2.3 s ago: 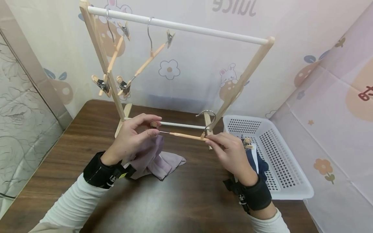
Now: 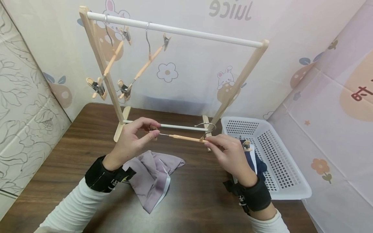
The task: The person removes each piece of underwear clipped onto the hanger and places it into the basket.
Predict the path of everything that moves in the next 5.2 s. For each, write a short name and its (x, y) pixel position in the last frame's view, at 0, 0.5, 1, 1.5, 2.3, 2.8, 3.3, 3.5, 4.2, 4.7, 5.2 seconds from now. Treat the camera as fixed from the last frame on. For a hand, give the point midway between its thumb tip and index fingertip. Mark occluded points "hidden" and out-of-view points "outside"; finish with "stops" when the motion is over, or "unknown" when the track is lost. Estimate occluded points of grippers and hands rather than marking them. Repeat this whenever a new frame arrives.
wooden clip hanger: (202, 140) (202, 141) (201, 141) (200, 140) (196, 138) (194, 135) (184, 129) (183, 131) (181, 132) (178, 130) hidden
left hand: (163, 130) (163, 132) (162, 131) (164, 130) (189, 138) (189, 134) (178, 129) (177, 130) (176, 131) (174, 129) unknown
right hand: (211, 143) (211, 144) (211, 144) (210, 143) (206, 141) (209, 141) (199, 160) (175, 175) (158, 208) (161, 195) unknown

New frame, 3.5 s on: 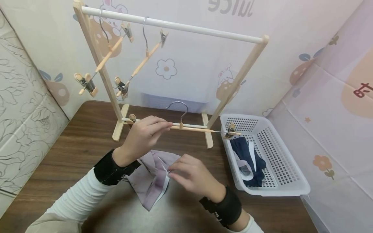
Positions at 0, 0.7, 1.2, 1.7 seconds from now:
right hand: (174, 172) (157, 206) (160, 193) unknown

